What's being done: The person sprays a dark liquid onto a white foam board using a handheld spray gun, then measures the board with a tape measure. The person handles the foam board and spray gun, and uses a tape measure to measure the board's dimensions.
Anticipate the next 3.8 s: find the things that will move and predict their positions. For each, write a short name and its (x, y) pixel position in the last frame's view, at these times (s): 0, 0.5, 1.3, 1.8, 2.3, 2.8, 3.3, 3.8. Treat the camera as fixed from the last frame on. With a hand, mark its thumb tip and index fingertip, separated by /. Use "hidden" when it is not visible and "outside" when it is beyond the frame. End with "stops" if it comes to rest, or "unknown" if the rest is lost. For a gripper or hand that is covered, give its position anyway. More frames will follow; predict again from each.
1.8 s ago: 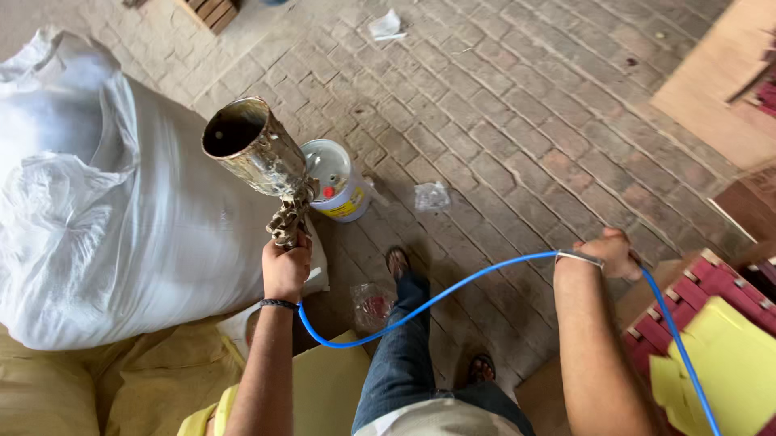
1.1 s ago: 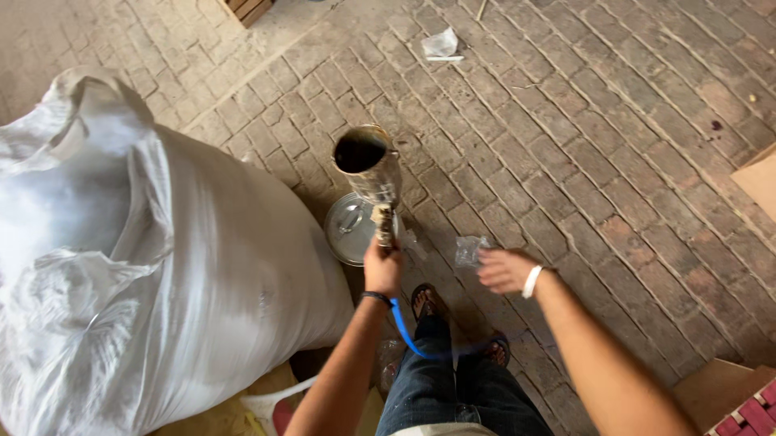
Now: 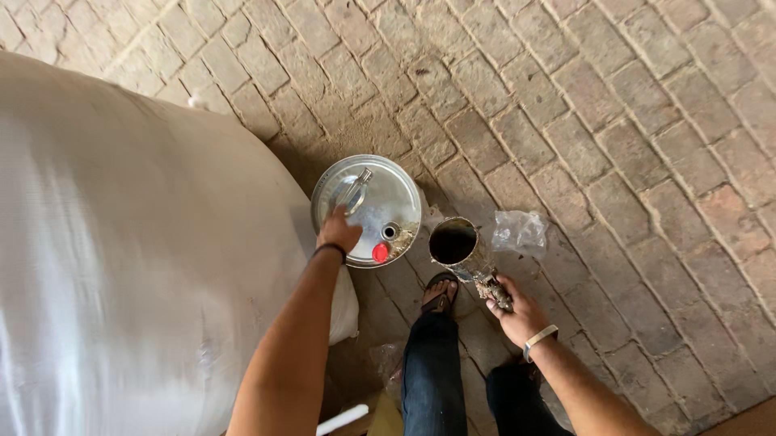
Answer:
glue-crusted metal spray gun: (467, 257) (467, 274) (492, 317) (512, 336) stops
white metal drum with red cap: (367, 211) (376, 216) (428, 256) (445, 276) (461, 292) (464, 293) (478, 299) (483, 304)
left hand: (359, 230)/(346, 208) (375, 201)/(362, 193) (440, 263)/(441, 268) (485, 321)/(483, 316) (502, 356)/(502, 339) stops
right hand: (490, 302)/(499, 277) (491, 313)/(499, 288) (518, 355)/(520, 332) (530, 371)/(536, 351) (530, 368)/(538, 350) (526, 368)/(533, 350) stops

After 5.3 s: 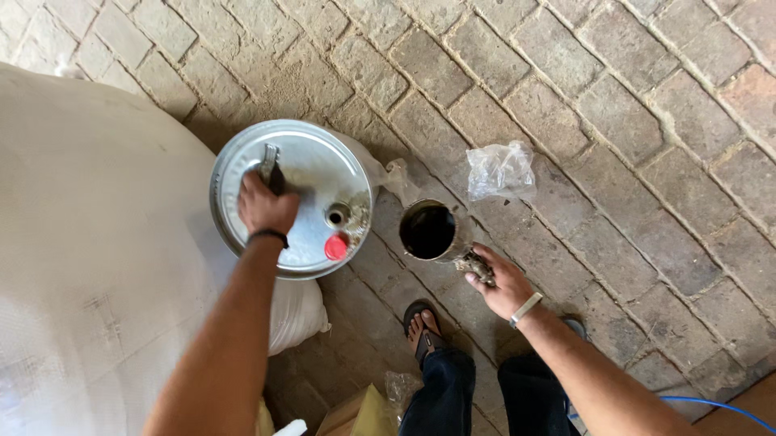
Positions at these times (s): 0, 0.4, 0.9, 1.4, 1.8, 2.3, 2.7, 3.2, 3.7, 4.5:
glue-crusted metal spray gun: (443, 240) (478, 228) outside hidden hidden hidden hidden hidden hidden hidden
blue air hose: (715, 403) (715, 403) (715, 403) outside outside outside outside outside hidden hidden
white metal drum with red cap: (297, 197) (287, 167) (282, 198) hidden hidden hidden hidden hidden hidden hidden
left hand: (286, 193)/(257, 170) (258, 176)/(237, 148) outside/(606, 434) unknown
right hand: (466, 275)/(471, 245) (490, 270)/(499, 244) (722, 384)/(742, 359) unknown

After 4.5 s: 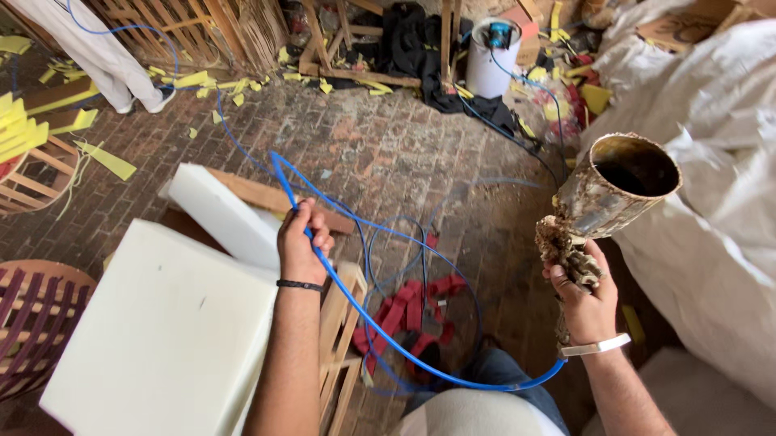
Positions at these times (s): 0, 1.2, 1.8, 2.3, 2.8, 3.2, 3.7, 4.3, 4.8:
glue-crusted metal spray gun: (600, 206) outside outside outside outside outside outside outside outside
blue air hose: (279, 163) outside outside outside stops
left hand: (300, 203)/(308, 203) outside outside outside outside outside outside outside outside
right hand: (554, 268)/(573, 236) outside outside outside outside outside outside outside outside

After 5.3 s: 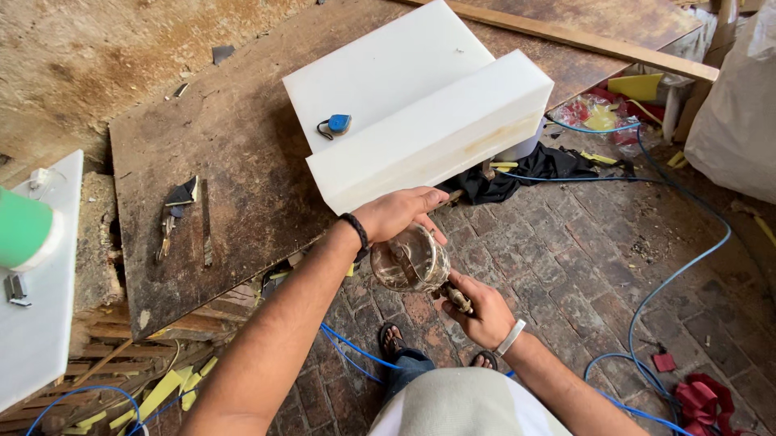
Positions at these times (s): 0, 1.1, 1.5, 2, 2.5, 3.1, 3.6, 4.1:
glue-crusted metal spray gun: (430, 271) (444, 251) (446, 272) (502, 209) (530, 180) (515, 200) (478, 208) (410, 224)
round metal spray cup lid: (404, 258) (423, 219) (439, 243) (517, 169) (557, 135) (541, 160) (500, 166) (422, 183)
left hand: (439, 193)/(445, 198) (430, 252)/(414, 161) (418, 282)/(465, 184) (366, 166)/(370, 146) (358, 176)/(375, 159) (360, 181)/(374, 159) (343, 177)/(369, 161) (340, 181)/(367, 162)
right hand: (445, 307)/(443, 270) (458, 298)/(461, 258) (461, 315)/(458, 281) (482, 263)/(498, 232) (501, 231)/(515, 208) (486, 254)/(496, 232) (449, 259)/(462, 238) (395, 279)/(409, 252)

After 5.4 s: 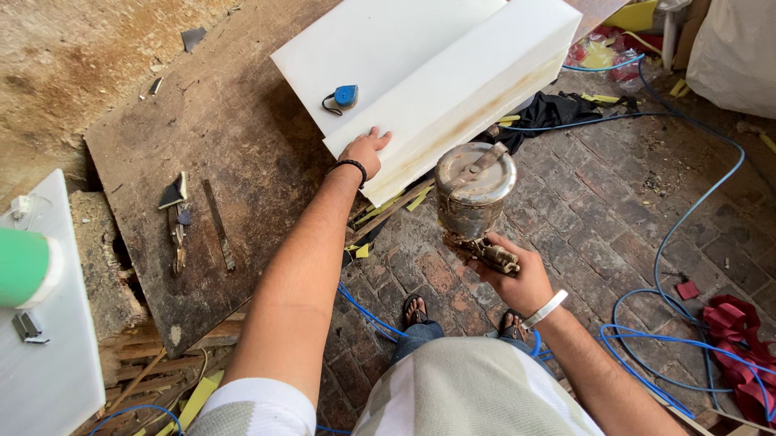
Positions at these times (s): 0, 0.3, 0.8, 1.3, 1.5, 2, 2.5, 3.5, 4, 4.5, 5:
glue-crusted metal spray gun: (472, 214) (501, 206) (585, 180) (644, 150) (680, 134) (736, 102) (747, 85) (747, 76) (750, 62) (666, 100) (601, 123)
round metal spray cup lid: (475, 173) (507, 162) (616, 138) (681, 103) (726, 87) outside outside outside outside (724, 36) (649, 66)
left hand: (357, 159)/(390, 133) (358, 160)/(390, 132) (381, 146)/(376, 130) (371, 157)/(384, 133) (369, 157)/(383, 133) (366, 160)/(381, 136) (366, 162)/(383, 135) (367, 163)/(384, 136) (368, 164)/(386, 135) (369, 162)/(388, 134) (351, 158)/(367, 140)
right hand: (475, 269)/(481, 237) (493, 256)/(505, 226) (559, 240)/(573, 208) (615, 209)/(627, 182) (640, 194)/(655, 164) (680, 157)/(698, 137) (690, 147)/(714, 121) (673, 150)/(692, 121) (684, 137)/(719, 102) (615, 169)/(623, 148) (560, 191)/(580, 155)

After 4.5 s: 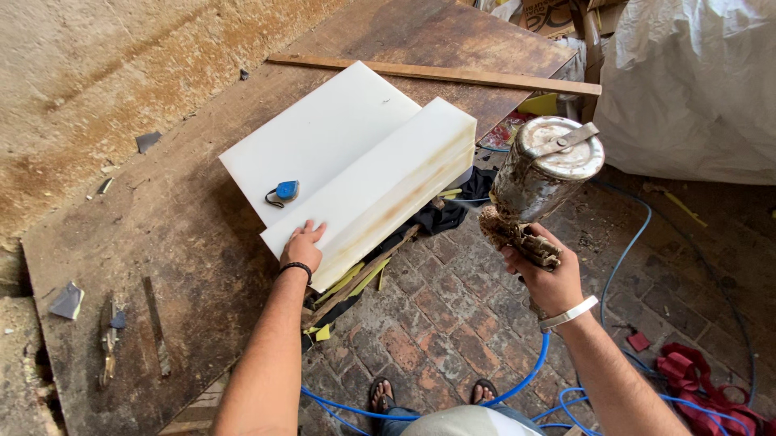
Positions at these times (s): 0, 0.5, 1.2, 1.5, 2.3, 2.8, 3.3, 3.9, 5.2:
glue-crusted metal spray gun: (533, 194) (489, 214) (443, 241) (408, 258) (380, 289) (447, 269) (492, 234) (559, 195) (466, 268)
round metal spray cup lid: (560, 148) (513, 170) (463, 198) (421, 216) (387, 249) (463, 232) (514, 191) (585, 156) (485, 232)
left hand: (307, 250)/(325, 223) (286, 250)/(303, 231) (288, 257)/(292, 236) (277, 256)/(293, 237) (267, 256)/(287, 234) (278, 252)/(291, 234) stops
right hand: (507, 252)/(511, 232) (466, 274)/(479, 240) (427, 301)/(434, 272) (398, 318)/(401, 296) (374, 341)/(380, 314) (429, 322)/(435, 301) (477, 293)/(485, 267) (531, 246)/(544, 224) (454, 322)/(455, 307)

